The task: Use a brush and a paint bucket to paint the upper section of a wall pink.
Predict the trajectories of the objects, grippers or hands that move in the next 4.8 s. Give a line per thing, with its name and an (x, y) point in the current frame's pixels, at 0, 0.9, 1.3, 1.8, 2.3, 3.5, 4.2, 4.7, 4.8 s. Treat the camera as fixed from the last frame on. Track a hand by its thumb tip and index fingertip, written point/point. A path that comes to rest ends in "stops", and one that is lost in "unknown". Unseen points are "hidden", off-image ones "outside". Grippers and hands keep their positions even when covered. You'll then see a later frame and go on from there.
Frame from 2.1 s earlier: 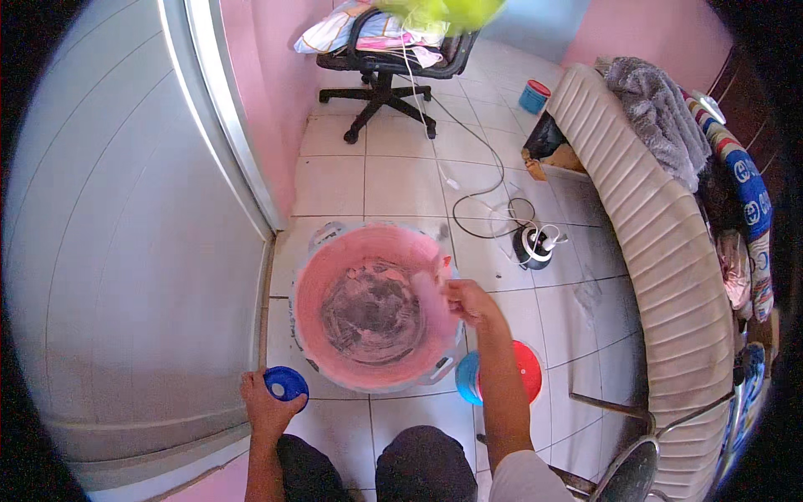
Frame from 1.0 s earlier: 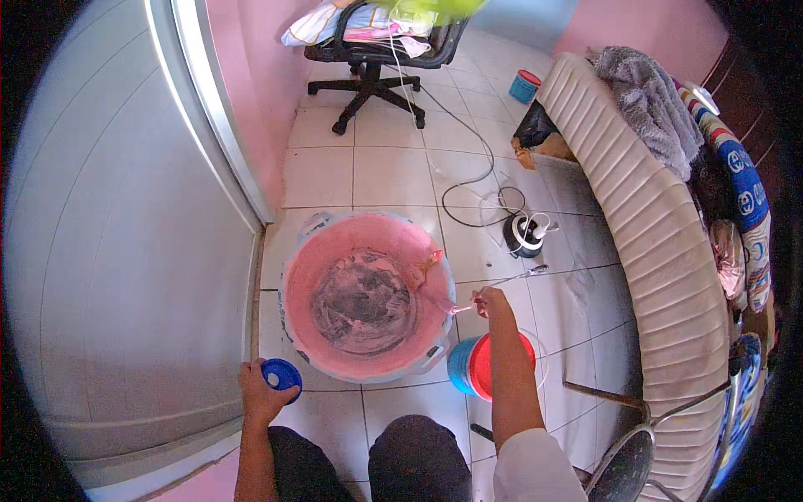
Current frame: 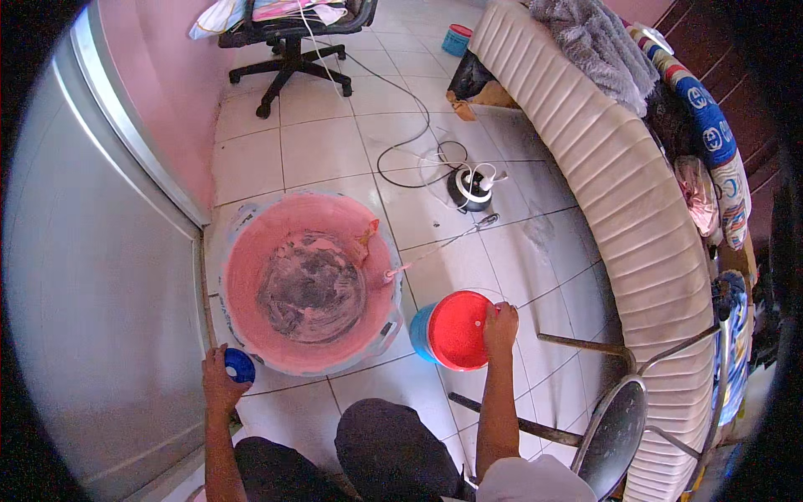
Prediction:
blue and red paint bucket: (449, 331) (449, 331) (449, 331) (449, 331) (449, 331) (449, 331) (467, 332) (443, 315) (424, 291)
red bucket lid: (462, 329) (462, 333) (465, 336) (450, 378) (397, 388) (370, 374) stops
left hand: (247, 384)/(225, 345) (240, 380)/(219, 337) (236, 377)/(211, 339) (244, 379)/(223, 340) (240, 379)/(217, 342) (237, 377)/(215, 336) (233, 365)/(205, 333) (371, 307)/(354, 284) (347, 291)/(356, 271)
right hand: (491, 305)/(498, 307) (498, 312)/(498, 310) (506, 320)/(510, 318) (474, 386)/(476, 382) (421, 417)/(421, 412) (507, 316)/(514, 314) (514, 314)/(517, 315) (618, 319)/(568, 301) (598, 373)/(523, 332)

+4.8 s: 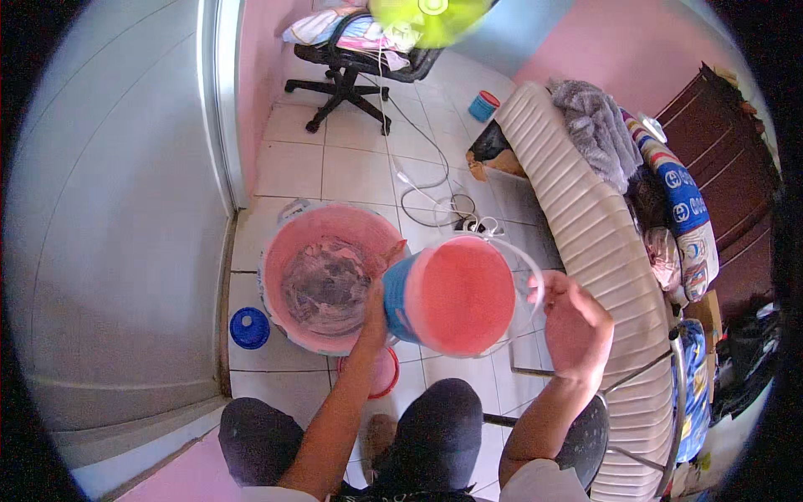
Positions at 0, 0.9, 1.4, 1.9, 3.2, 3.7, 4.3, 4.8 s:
blue and red paint bucket: (449, 296) (428, 322) (425, 326) (426, 328) (415, 332) (417, 331) (417, 333) (411, 334)
left hand: (388, 286)/(395, 274) (382, 333)/(401, 330) (386, 336)/(406, 335) (400, 335)/(425, 336) unknown
right hand: (578, 288)/(541, 277) (493, 326)/(484, 330) (481, 312)/(468, 320) (480, 315)/(468, 313) (471, 316)/(465, 310) (471, 315)/(464, 309) (468, 316)/(463, 309) (464, 314)/(458, 308)

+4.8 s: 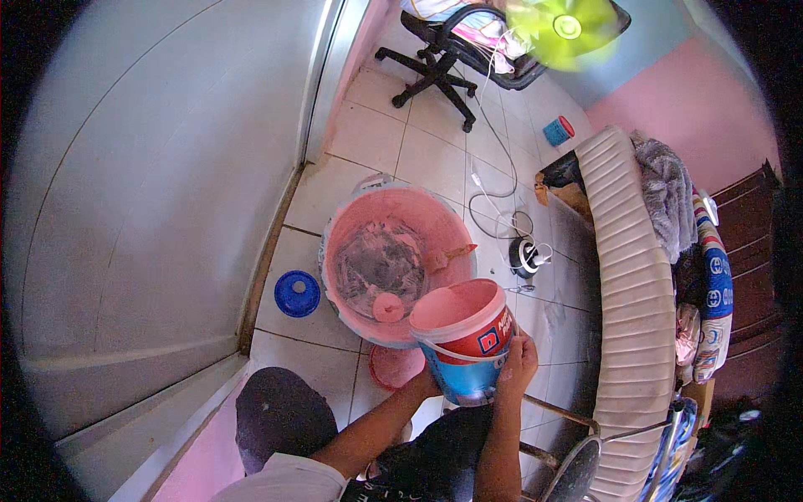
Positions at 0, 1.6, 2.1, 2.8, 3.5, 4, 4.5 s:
right hand: (518, 336)/(512, 327) (514, 332)/(510, 322) (542, 344)/(528, 342) (553, 351)/(538, 347) (547, 338)/(529, 330) (532, 306)/(519, 311) (531, 304)/(518, 308)

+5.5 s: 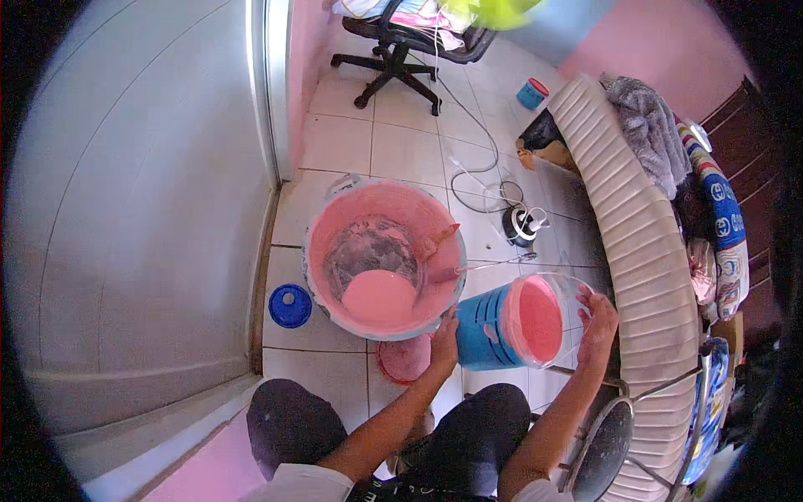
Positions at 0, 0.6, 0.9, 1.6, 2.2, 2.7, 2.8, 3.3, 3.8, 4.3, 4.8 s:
clear bottle with blue lid: (290, 306) (290, 306) (290, 306) (289, 293) (378, 290) (335, 298) (335, 299) (340, 300) (339, 300) (335, 301) (325, 294)
left hand: (456, 318)/(455, 304) (347, 252)/(337, 239) (277, 314)/(265, 279) (301, 308)/(286, 269) (399, 309)/(351, 243) (368, 319)/(335, 256) (370, 317)/(336, 257) (376, 309)/(345, 265) (376, 310)/(350, 267) (373, 312)/(344, 268) (352, 320)/(320, 257)
right hand: (596, 292)/(584, 288) (545, 304)/(542, 314) (542, 304)/(540, 309) (505, 276)/(503, 271) (341, 327)/(372, 287) (311, 324)/(323, 311) (314, 317)/(324, 308) (321, 314)/(327, 305) (322, 315)/(327, 306) (319, 317)/(325, 308) (306, 322)/(339, 291)

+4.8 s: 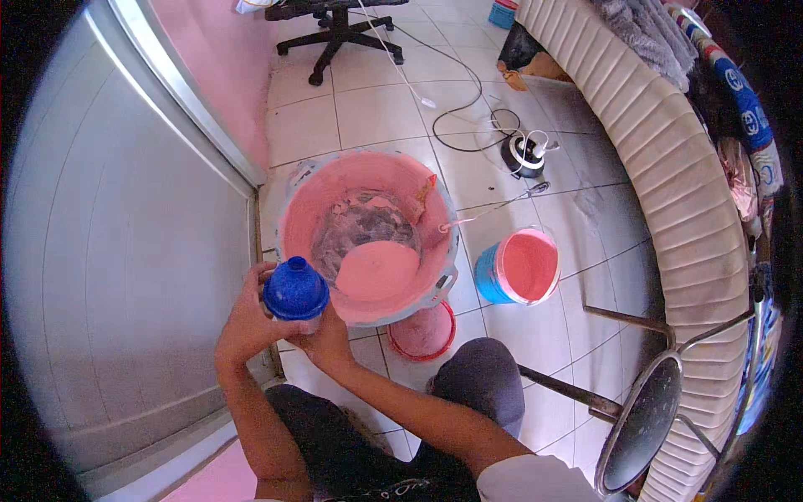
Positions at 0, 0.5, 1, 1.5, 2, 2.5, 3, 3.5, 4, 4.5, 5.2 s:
clear bottle with blue lid: (296, 296) (259, 309) (278, 318) (296, 311) (298, 318) stops
wooden-handled paintbrush: (422, 198) (422, 198) (421, 203) (369, 216) (384, 271) (371, 272) (365, 282) (343, 280) (342, 261) (360, 252) (392, 213)
left hand: (311, 324)/(275, 264) (278, 333)/(217, 279) (293, 338)/(253, 290) (303, 337)/(268, 288) (292, 320)/(255, 274) (310, 293)/(285, 263) (299, 274)/(282, 257) (298, 276)/(279, 252) (293, 272)/(278, 246) stops
right hand: (283, 329)/(313, 288) (361, 251)/(367, 241) (422, 189)/(429, 179) (369, 213)/(371, 211) (384, 253)/(385, 251) (381, 254)/(381, 252) (370, 261)/(370, 258) (363, 268)/(362, 265) (358, 256)/(363, 252) (375, 239)/(383, 235) (398, 208)/(406, 206)

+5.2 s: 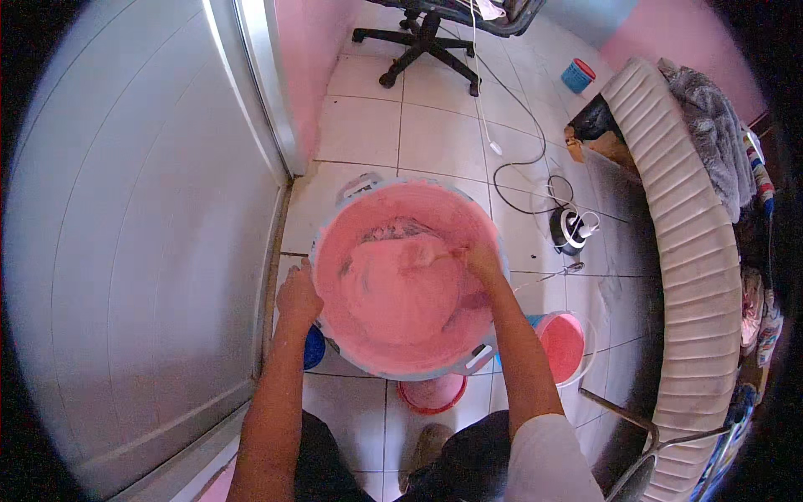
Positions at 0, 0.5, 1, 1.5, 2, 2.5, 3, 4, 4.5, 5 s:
wooden-handled paintbrush: (433, 256) (378, 273) (404, 270) (429, 259) (445, 262) (402, 301) (435, 261) (393, 309) (428, 244) (363, 296)
right hand: (443, 254)/(450, 253) (399, 274)/(401, 272) (420, 274)/(423, 272) (439, 257)/(446, 254) (448, 252)/(455, 252) (411, 290)/(422, 286) (440, 275)/(439, 266) (415, 312)/(412, 309) (425, 253)/(427, 250) (377, 292)/(383, 287)

